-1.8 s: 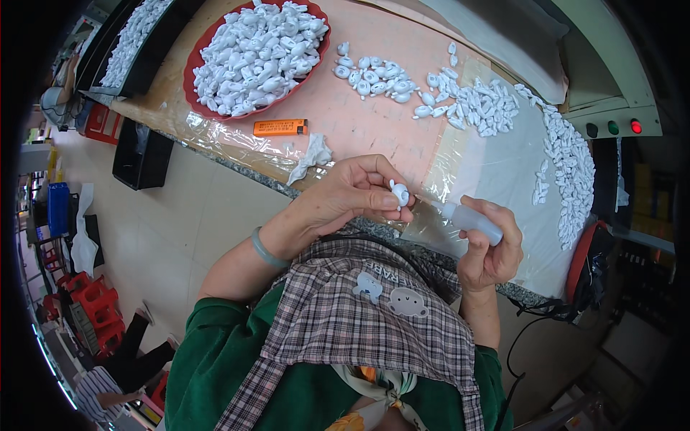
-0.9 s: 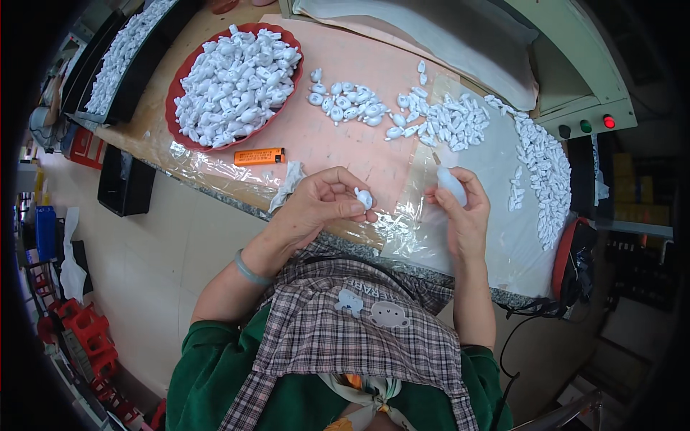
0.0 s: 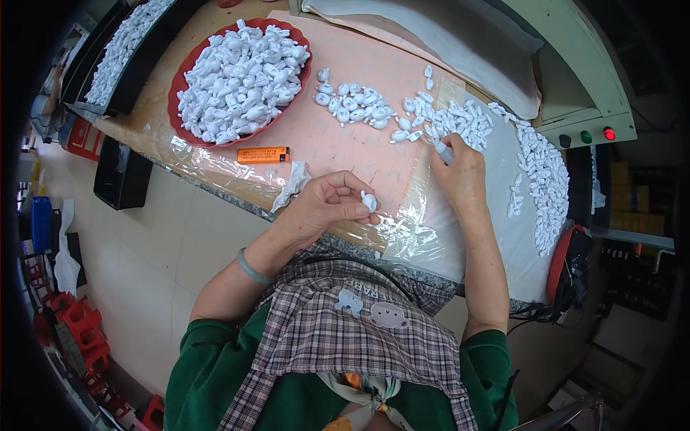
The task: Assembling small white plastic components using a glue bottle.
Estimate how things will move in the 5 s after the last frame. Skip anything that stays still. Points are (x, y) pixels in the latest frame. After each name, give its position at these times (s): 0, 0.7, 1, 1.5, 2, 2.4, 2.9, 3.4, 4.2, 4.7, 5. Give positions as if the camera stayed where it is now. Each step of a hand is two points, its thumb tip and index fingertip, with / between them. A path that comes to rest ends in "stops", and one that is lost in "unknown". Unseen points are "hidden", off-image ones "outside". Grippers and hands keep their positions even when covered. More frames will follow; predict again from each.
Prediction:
translucent glue bottle: (443, 152) (431, 214) (425, 220) (419, 238) (416, 239) (414, 239) (415, 243) (424, 237) (411, 246) stops
rounded white plastic body: (369, 201) (378, 210) (380, 213) (379, 235) (376, 237) (374, 237) (374, 237) (364, 217) (373, 229) (378, 235) (378, 236)
slender white plastic piece: hidden (397, 210) (394, 214) (390, 235) (388, 237) (386, 237) (386, 238) (378, 220) (386, 231) (390, 236) (389, 238)
left hand: (365, 206)/(368, 197) (377, 220)/(382, 202) (376, 225)/(381, 205) (375, 246)/(382, 227) (373, 247)/(378, 229) (372, 248)/(377, 230) (370, 247)/(377, 229) (359, 227)/(368, 209) (366, 235)/(378, 218) (372, 240)/(382, 224) (373, 242)/(383, 226)
right hand: (435, 147)/(446, 146) (405, 212)/(406, 209) (401, 215)/(402, 214) (394, 236)/(393, 234) (391, 238)/(392, 239) (388, 239)/(391, 240) (387, 241)/(390, 239) (398, 231)/(403, 219) (381, 234)/(392, 227) (384, 237)/(393, 233) (383, 239)/(393, 233)

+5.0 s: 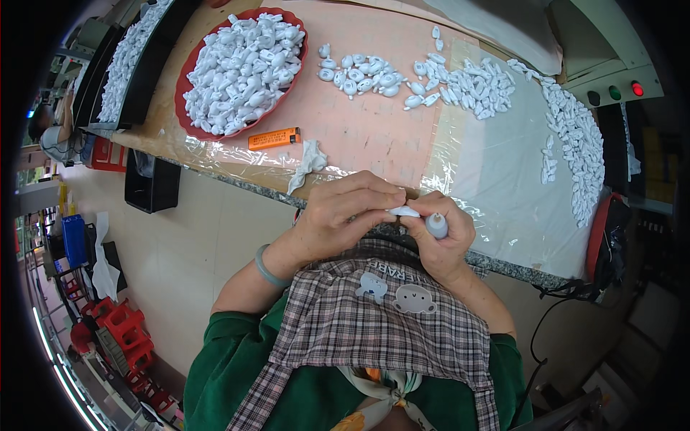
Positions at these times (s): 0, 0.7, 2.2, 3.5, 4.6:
translucent glue bottle: (437, 224) (430, 212) (445, 203) (495, 201) (487, 205)
rounded white plastic body: (413, 101) (413, 101) hidden (411, 179) (413, 185)
left hand: (392, 218)/(400, 199) (385, 206)/(394, 187) (410, 113)/(416, 101) (398, 178)/(419, 163) (402, 185)/(422, 173)
right hand: (403, 213)/(414, 207) (401, 204)/(409, 197) (421, 196)/(424, 187) (495, 207)/(510, 169) (492, 211)/(502, 175)

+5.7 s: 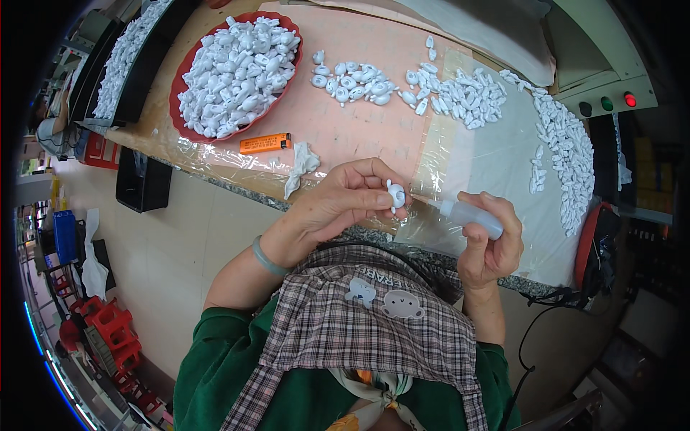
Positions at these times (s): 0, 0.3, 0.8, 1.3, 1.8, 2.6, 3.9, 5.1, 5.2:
translucent glue bottle: (470, 218) (466, 220) (475, 197) (452, 131) (436, 121) (440, 206) (447, 221) (440, 240) (433, 238)
rounded white plastic body: (397, 195) (393, 190) (389, 180) (377, 179) (378, 182) (392, 201) (410, 206) (401, 227) (391, 221)
slender white plastic piece: (422, 107) (422, 107) (422, 107) (422, 107) (416, 115) (403, 204) (410, 213) (397, 225) (396, 226)
left hand: (387, 197)/(400, 186) (385, 193)/(393, 179) (382, 187)/(390, 171) (371, 183)/(379, 170) (373, 187)/(381, 176) (387, 211)/(394, 193) (405, 221)/(414, 203) (396, 232)/(403, 217) (389, 228)/(396, 211)
right hand: (470, 225)/(487, 191) (464, 227)/(484, 194) (462, 202)/(480, 178) (434, 131)/(441, 119) (421, 121)/(431, 111) (408, 207)/(417, 200) (418, 210)/(427, 209) (416, 224)/(419, 224) (409, 219)/(411, 218)

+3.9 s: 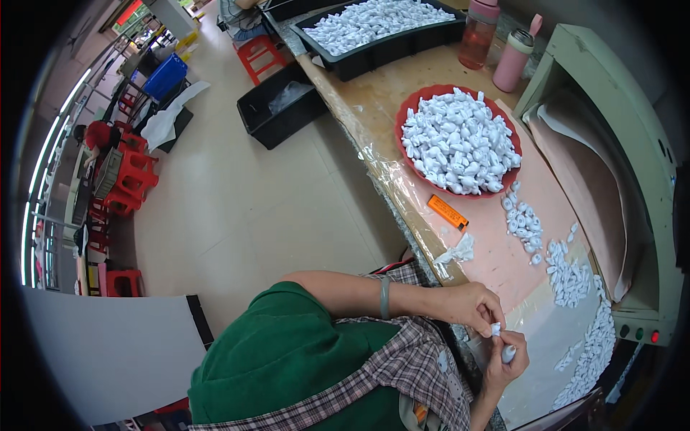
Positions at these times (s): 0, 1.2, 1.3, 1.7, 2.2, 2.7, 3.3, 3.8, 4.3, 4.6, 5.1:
translucent glue bottle: (508, 353) (494, 362) (493, 358) (496, 353) (502, 351) (491, 356) (488, 353) (493, 351) (494, 348) (510, 349) (508, 345)
rounded white plastic body: (495, 329) (487, 339) (485, 331) (487, 323) (494, 314) (485, 325) (484, 324) (486, 323) (489, 322) (502, 283) hidden
slender white plastic piece: (497, 334) (491, 336) (490, 336) (497, 330) (503, 325) (496, 332) (493, 330) (496, 329) (498, 327) (514, 290) hidden
left hand: (486, 336)/(498, 329) (481, 340)/(493, 334) (480, 334)/(493, 327) (480, 325)/(495, 319) (487, 320)/(504, 311) (482, 326)/(496, 320) (480, 324)/(492, 319) (479, 323)/(498, 318) (483, 322)/(499, 316) (496, 281)/(510, 273) (506, 173)/(525, 168)
right hand: (497, 335)/(503, 338) (487, 343)/(491, 344) (487, 337)/(492, 337) (486, 332)/(497, 331) (486, 332)/(503, 328) (484, 333)/(494, 334) (482, 330)/(490, 332) (484, 330)/(495, 330) (487, 327)/(498, 326) (503, 327)/(512, 326) (503, 328)/(510, 328)

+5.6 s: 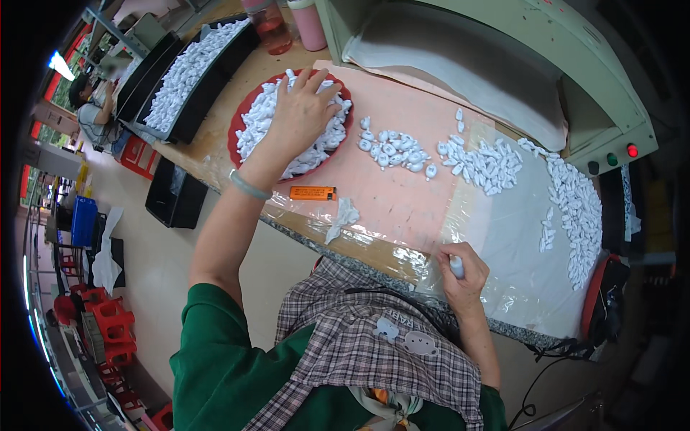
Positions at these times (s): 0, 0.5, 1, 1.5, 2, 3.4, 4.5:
translucent glue bottle: (457, 265) (457, 266) (470, 262) (474, 254) (484, 250) (483, 270) (477, 275)
rounded white plastic body: (430, 170) (437, 186) (443, 203) (421, 238) (413, 242) (421, 251) (421, 259)
left hand: (336, 102)/(340, 85) (427, 182)/(436, 176) (429, 205)/(442, 198) (416, 240)/(425, 228) (407, 237)/(419, 232) (413, 252)/(428, 246) (413, 257)/(427, 249)
right hand: (441, 254)/(446, 248) (442, 254)/(446, 248) (449, 250)/(457, 242) (467, 251)/(474, 239) (477, 247)/(489, 232) (486, 274)/(499, 244) (473, 279)/(491, 252)

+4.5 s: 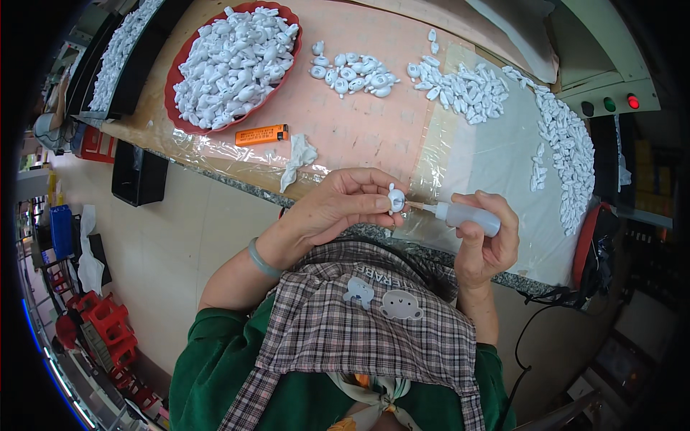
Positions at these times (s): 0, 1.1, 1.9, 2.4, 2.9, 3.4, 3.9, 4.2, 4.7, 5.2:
translucent glue bottle: (468, 218) (460, 216) (498, 133) (496, 129) (492, 148) (451, 199) (440, 211) stops
rounded white plastic body: (396, 199) (393, 190) (387, 185) (388, 186) (390, 186) (395, 192) (394, 205) stops
slender white plastic piece: hidden hidden hidden (484, 116) (466, 141) (411, 198) (403, 208) (402, 213) stops
left hand: (386, 197)/(402, 187) (387, 192)/(395, 179) (381, 188)/(388, 178) (383, 188)/(390, 177) (384, 190)/(394, 177) (389, 195)/(400, 184) (391, 211)/(399, 197) (390, 215)/(396, 203) stops
right hand: (463, 224)/(483, 189) (451, 220)/(474, 194) (485, 128)/(490, 122) (485, 125)/(488, 117) (470, 148)/(475, 139) (416, 202)/(420, 192) (407, 210)/(411, 206) (405, 215)/(411, 211) stops

